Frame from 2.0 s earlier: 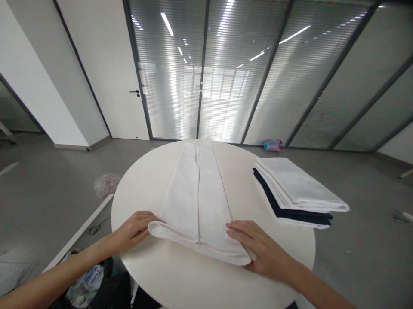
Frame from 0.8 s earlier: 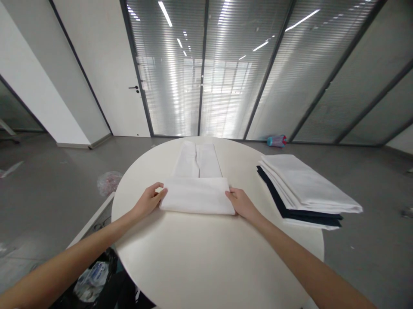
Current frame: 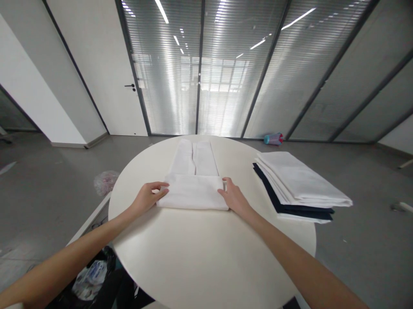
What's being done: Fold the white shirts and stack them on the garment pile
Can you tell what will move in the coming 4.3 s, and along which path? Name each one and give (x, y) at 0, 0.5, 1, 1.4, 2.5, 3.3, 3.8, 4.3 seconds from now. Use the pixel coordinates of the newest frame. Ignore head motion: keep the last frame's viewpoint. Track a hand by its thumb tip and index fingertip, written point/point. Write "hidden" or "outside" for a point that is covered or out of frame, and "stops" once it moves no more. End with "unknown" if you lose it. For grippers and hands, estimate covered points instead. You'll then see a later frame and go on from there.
white shirt: (194, 180) (191, 176) (191, 176) (191, 176) (195, 193) (196, 184) (195, 187) (195, 190)
left hand: (169, 189)/(169, 186) (169, 193)/(165, 179) (188, 197)/(190, 182) (187, 196)/(188, 179) (183, 148)/(181, 145) (187, 133)/(184, 134) (182, 163)/(177, 155) (185, 168)/(184, 161)
right hand: (220, 189)/(222, 181) (200, 195)/(201, 178) (191, 196)/(193, 182) (199, 195)/(202, 180) (213, 154)/(213, 149) (209, 141)/(211, 137) (212, 166)/(214, 162) (213, 168)/(211, 164)

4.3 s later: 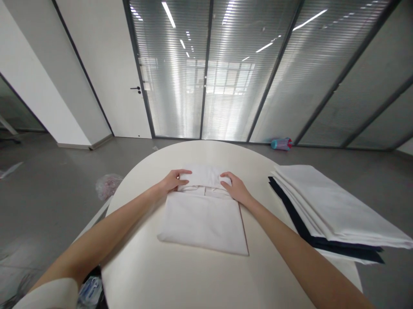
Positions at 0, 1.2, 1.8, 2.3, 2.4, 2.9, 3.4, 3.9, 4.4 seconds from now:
white shirt: (203, 210) (201, 213) (201, 213) (201, 213) (201, 213) (202, 208) (199, 210) (203, 185) (204, 184)
left hand: (191, 183)/(191, 173) (188, 169)/(192, 162) (202, 177)/(207, 170) (186, 220)/(197, 204) (176, 245)/(192, 224) (167, 215)/(178, 207) (159, 224)/(171, 201) (183, 177)/(178, 179) (192, 170)/(193, 163)
right hand: (223, 182)/(220, 177) (204, 176)/(207, 169) (204, 178)/(208, 169) (213, 245)/(215, 224) (220, 269)/(220, 240) (234, 248)/(220, 227) (233, 217)/(220, 212) (229, 188)/(229, 186) (222, 175)/(224, 166)

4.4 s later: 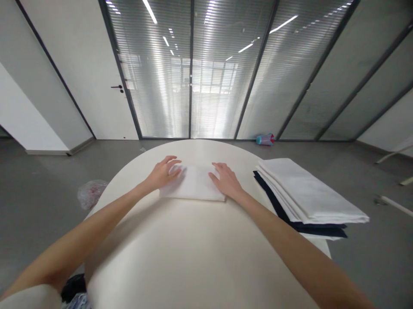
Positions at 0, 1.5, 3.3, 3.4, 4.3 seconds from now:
white shirt: (193, 183) (193, 183) (200, 167) (200, 167) (304, 182)
left hand: (181, 170)/(182, 163) (191, 177)/(193, 166) unknown
right hand: (210, 173)/(212, 164) (204, 175)/(202, 162) (220, 161)/(221, 149) (221, 161)/(223, 149) (335, 201)/(339, 195)

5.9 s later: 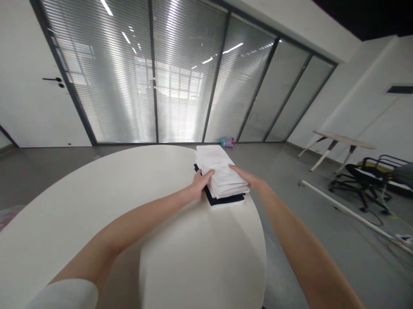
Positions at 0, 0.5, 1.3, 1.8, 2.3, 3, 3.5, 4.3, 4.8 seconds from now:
white shirt: (219, 165) (205, 157) (204, 154) (204, 154) (204, 154) (204, 154) (204, 154) (205, 154) (130, 155)
pile of folded white and navy garments: (221, 179) (207, 169) (205, 168) (205, 168) (205, 168) (205, 168) (205, 168) (208, 169) (134, 174)
left hand: (212, 168)/(206, 167) (195, 161)/(194, 164) (137, 241)/(155, 213) (138, 240)/(155, 213) (138, 239)/(155, 213) (137, 240)/(154, 214) (138, 236)/(152, 215) unknown
right hand: (229, 166)/(224, 174) (217, 153)/(216, 159) unknown

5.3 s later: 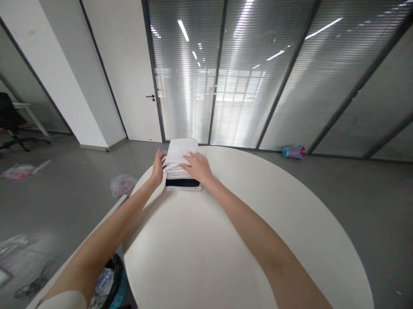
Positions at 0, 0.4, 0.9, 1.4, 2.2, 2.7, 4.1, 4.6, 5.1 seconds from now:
white shirt: (182, 152) (183, 152) (213, 139) (249, 195) (264, 231) (255, 246) (259, 263) (251, 257) (260, 251)
right hand: (180, 165)/(182, 158) (185, 164)/(186, 159) (235, 140)/(231, 141) (274, 184)/(281, 174) (322, 182)/(330, 179) (282, 214)/(266, 202) (271, 212)/(268, 216) (260, 242)/(264, 238) (255, 157)/(258, 159)

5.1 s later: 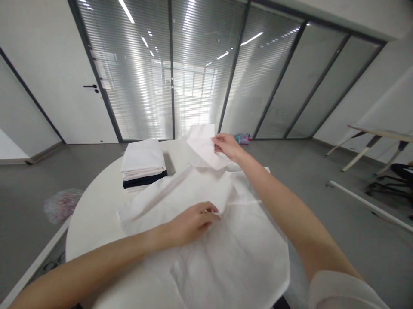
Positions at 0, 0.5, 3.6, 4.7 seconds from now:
white shirt: (213, 219) (213, 227) (197, 156) (223, 154)
white shirt: (143, 156) (143, 156) (143, 156) (181, 156)
left hand: (209, 226)/(223, 226) (217, 212)/(209, 204) (137, 165)/(136, 161) (157, 183)/(159, 177)
right hand: (206, 142)/(210, 144) (227, 183)/(222, 181) (180, 168)/(186, 149) (204, 159)/(207, 153)

